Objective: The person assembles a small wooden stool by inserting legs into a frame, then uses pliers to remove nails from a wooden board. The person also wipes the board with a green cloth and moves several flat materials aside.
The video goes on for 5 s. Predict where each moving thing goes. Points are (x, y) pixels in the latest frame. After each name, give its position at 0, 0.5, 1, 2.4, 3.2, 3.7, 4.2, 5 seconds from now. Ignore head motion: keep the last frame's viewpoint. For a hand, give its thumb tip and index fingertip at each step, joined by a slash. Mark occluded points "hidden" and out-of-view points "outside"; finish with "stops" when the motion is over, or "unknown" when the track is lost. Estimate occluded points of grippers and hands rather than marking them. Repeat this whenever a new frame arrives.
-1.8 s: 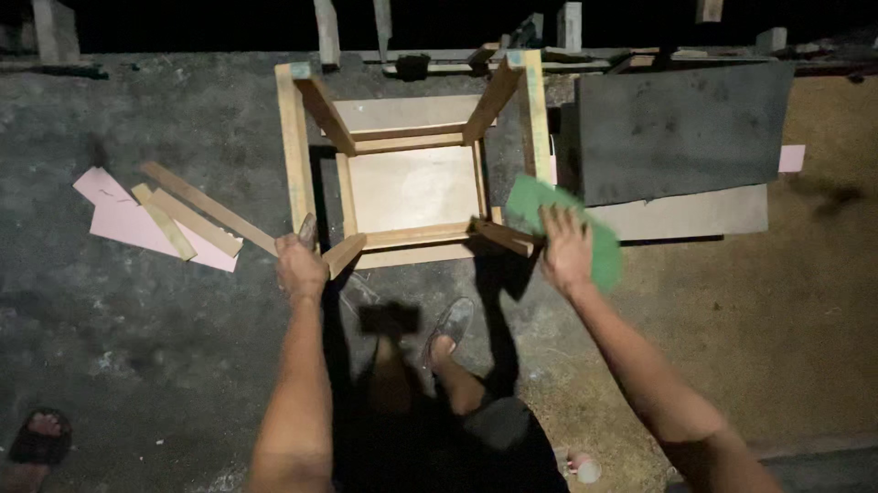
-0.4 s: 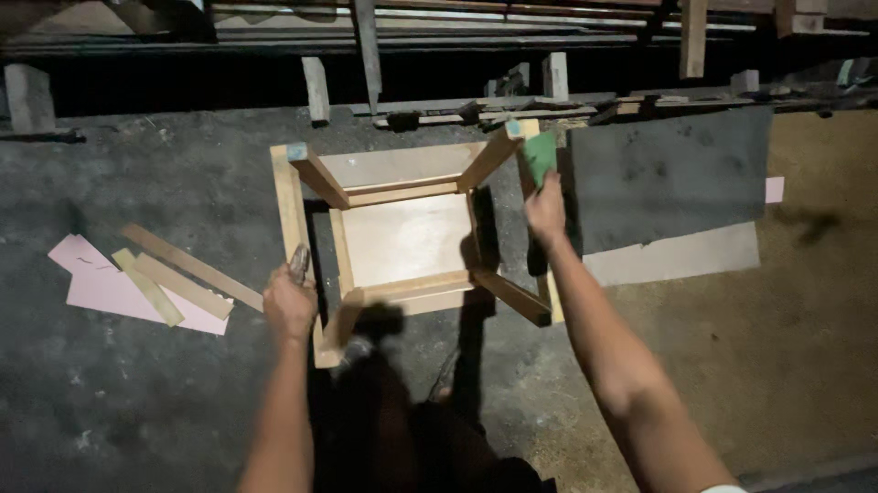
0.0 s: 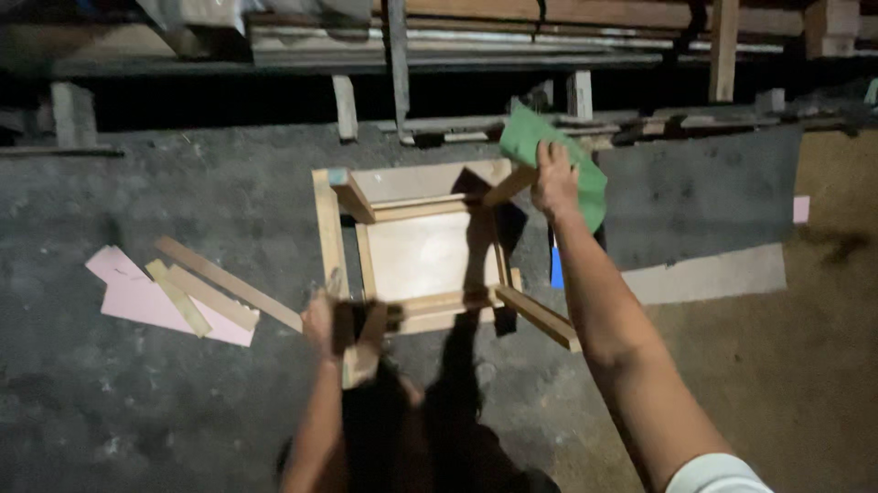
small wooden stool: (436, 253) (426, 263) (416, 267) (421, 255) (427, 255) (429, 250) (430, 251) (420, 242)
green sheet: (553, 162) (516, 184) (317, 187) (370, 375) (578, 350) (587, 352) (576, 353) (556, 330)
metal pliers: (332, 285) (322, 285) (322, 286) (303, 314) (318, 311) (310, 305) stops
left hand: (341, 298)/(326, 285) (338, 296)/(325, 291) (333, 290)/(320, 289) (318, 330)/(300, 322) (326, 329)/(311, 315) (318, 325)/(305, 315) stops
right hand: (539, 177)/(538, 139) (526, 216)/(514, 178) (322, 205)/(297, 180) (374, 398)/(354, 377) (549, 354)/(554, 314) (569, 358)/(572, 322) (567, 368)/(557, 325) (549, 341)/(542, 304)

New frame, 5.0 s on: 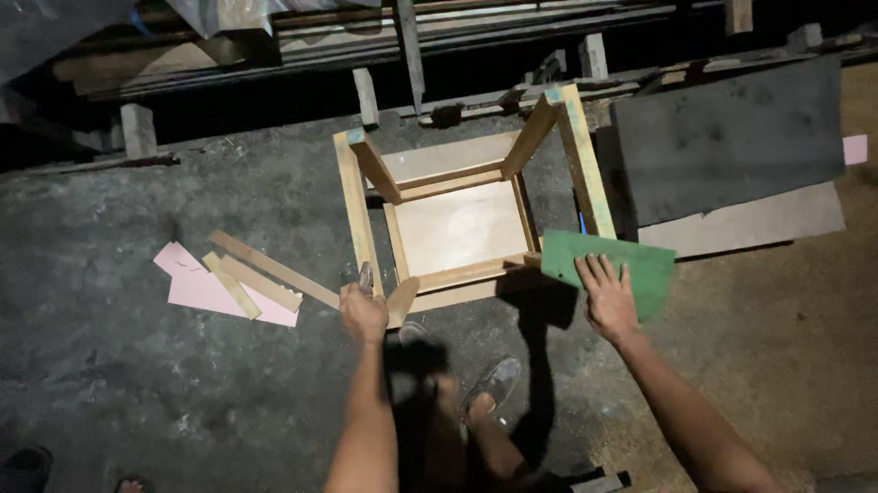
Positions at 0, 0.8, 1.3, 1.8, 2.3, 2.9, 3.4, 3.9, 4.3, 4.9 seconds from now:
small wooden stool: (462, 212) (453, 214) (452, 212) (445, 218) (437, 231) (465, 202) (485, 222) stops
green sheet: (608, 270) (603, 203) (570, 134) (509, 137) (367, 179) (618, 207) (685, 171) stops
metal pliers: (366, 278) (353, 223) (346, 226) (337, 230) (311, 255) (359, 286) (455, 279) (543, 301) (564, 307) (641, 295)
left hand: (376, 296)/(366, 289) (360, 235)/(349, 226) (356, 239)/(344, 235) (344, 246)/(332, 238) (321, 261)/(309, 259) (369, 289)/(356, 288) (468, 298)/(467, 287) (556, 314)/(549, 316) (557, 336)/(555, 328) (634, 315)/(625, 296)
right hand: (602, 291)/(590, 253) (588, 223)/(606, 186) (560, 142)/(562, 125) (500, 164)/(487, 127) (365, 198)/(332, 177) (621, 218)/(605, 185) (626, 254)/(621, 240) (558, 319)/(547, 322) (577, 331)/(566, 335) (639, 308)/(613, 312)

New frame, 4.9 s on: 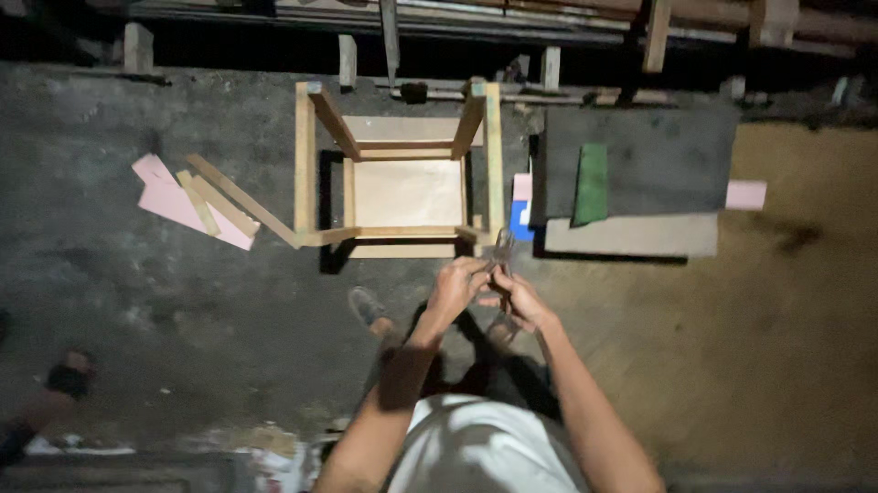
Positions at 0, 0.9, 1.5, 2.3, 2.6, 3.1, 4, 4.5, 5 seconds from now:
small wooden stool: (402, 178) (395, 174) (394, 164) (387, 161) (396, 155) (388, 146) (395, 148) (398, 143) (394, 158)
metal pliers: (501, 257) (497, 182) (496, 164) (492, 147) (517, 152) (485, 124) (498, 117) (488, 107) (476, 111)
left hand: (486, 270)/(487, 256) (490, 217)/(466, 204) (489, 211)/(467, 199) (478, 232)/(471, 218) (493, 219)/(470, 213) (481, 171)/(461, 170) (487, 174)/(466, 174) (485, 176)/(466, 174) (479, 193)/(462, 185)
right hand: (497, 267)/(483, 269) (514, 196)/(515, 195) (517, 174)/(518, 172) (511, 163)/(511, 159) (522, 162)/(522, 164) (501, 140)/(503, 138) (507, 124)/(513, 130) (506, 119)/(507, 119) (497, 116)/(498, 114)

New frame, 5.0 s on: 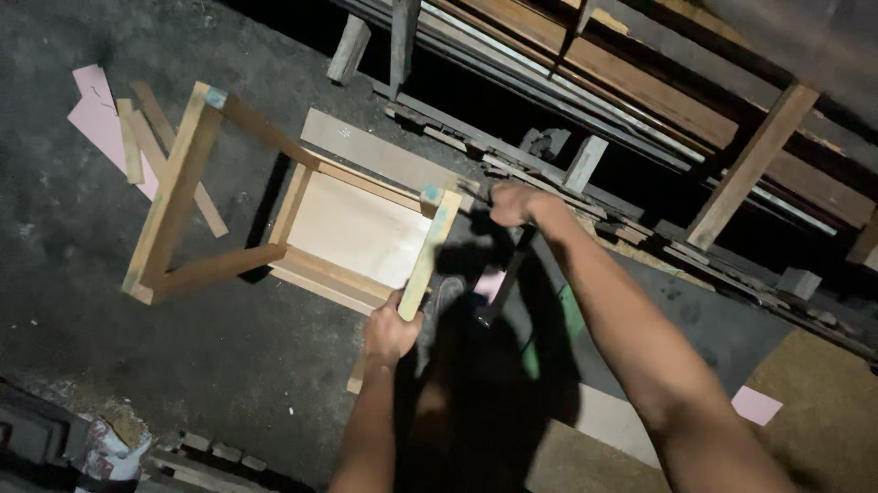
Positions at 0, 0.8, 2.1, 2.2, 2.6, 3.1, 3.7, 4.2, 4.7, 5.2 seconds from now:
small wooden stool: (322, 219) (322, 224) (324, 219) (317, 214) (303, 218) (310, 213) (325, 217) (323, 223) (302, 234) (302, 234)
metal pliers: (480, 194) (577, 224) (497, 262) (493, 268) (469, 279) (461, 281) (449, 301) (455, 327) (465, 348) outside
left hand: (418, 312)/(405, 288) (425, 315)/(405, 296) (439, 331)/(419, 301) (435, 337)/(426, 308) (426, 330)/(408, 297) (429, 321)/(411, 294) (392, 342)/(402, 321) (395, 340)/(403, 318) (392, 340)/(378, 298) (279, 431)/(279, 403)
right hand: (503, 214)/(509, 211) (578, 232)/(568, 233) (507, 294)/(514, 281) (501, 298)/(513, 283) (479, 307)/(492, 289) (476, 312)/(487, 297) (470, 329)/(476, 316) (468, 347)/(477, 332) (465, 368)/(473, 359) outside/(391, 491)

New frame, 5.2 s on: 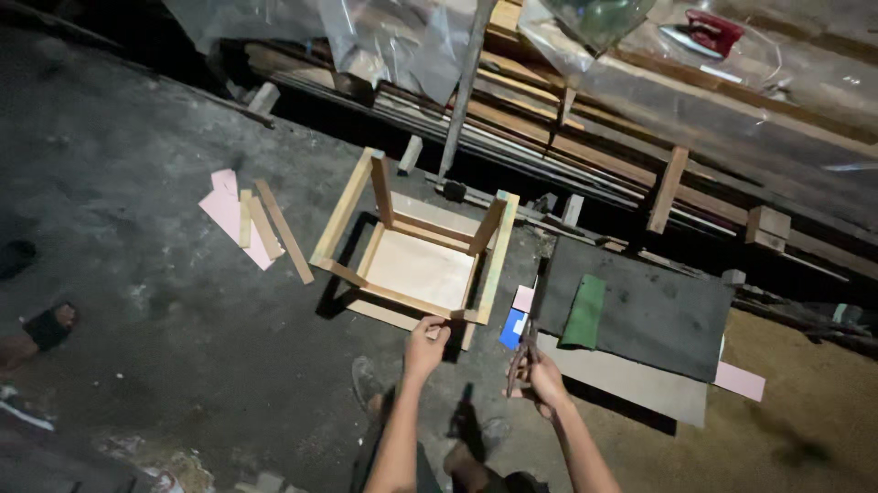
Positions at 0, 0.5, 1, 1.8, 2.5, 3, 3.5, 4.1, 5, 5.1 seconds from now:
metal pliers: (524, 353) (450, 329) (400, 261) (397, 257) (408, 240) (412, 201) (404, 197) (405, 202) stops
left hand: (447, 328)/(440, 321) (393, 329)/(395, 323) (380, 275)/(383, 274) (345, 260)/(348, 257) (363, 252)/(353, 244) (362, 240)/(351, 235) stops
right hand: (527, 347)/(515, 353) (443, 350)/(442, 328) (390, 274)/(392, 255) (389, 256)/(399, 256) (401, 240)/(408, 249) (409, 217)/(420, 215) (407, 209)/(415, 207) (405, 217)/(414, 215) stops

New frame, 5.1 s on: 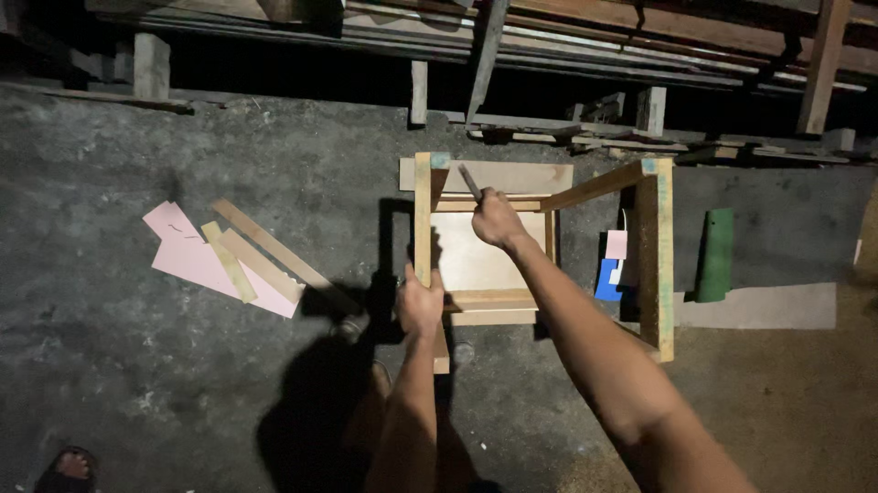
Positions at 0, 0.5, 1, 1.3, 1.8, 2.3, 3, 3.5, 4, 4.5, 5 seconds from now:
small wooden stool: (516, 249) (515, 250) (518, 254) (503, 265) (506, 280) (513, 288) (515, 287) (510, 293) (518, 302) (516, 297) (526, 279)
metal pliers: (472, 185) (540, 267) (671, 255) (647, 279) (683, 289) (670, 285) (552, 262) (487, 269) (472, 265) (483, 259) (538, 245)
left hand: (435, 271)/(410, 263) (434, 271)/(414, 267) (429, 267)/(411, 258) (412, 300)/(392, 289) (411, 343)/(401, 346) (392, 291)/(387, 277) (428, 271)/(414, 266) (443, 290)/(424, 281) (432, 288)/(414, 281) (407, 279)/(395, 279) (347, 290)/(331, 284)
right hand: (482, 208)/(483, 199) (529, 289)/(540, 283) (649, 275)/(673, 273) (625, 293)/(653, 288) (696, 241)/(669, 267) (662, 258)/(655, 281) (513, 270)/(531, 273) (453, 278)/(454, 284) (445, 268)/(451, 282) (455, 268)/(455, 282) (510, 266)/(507, 272)

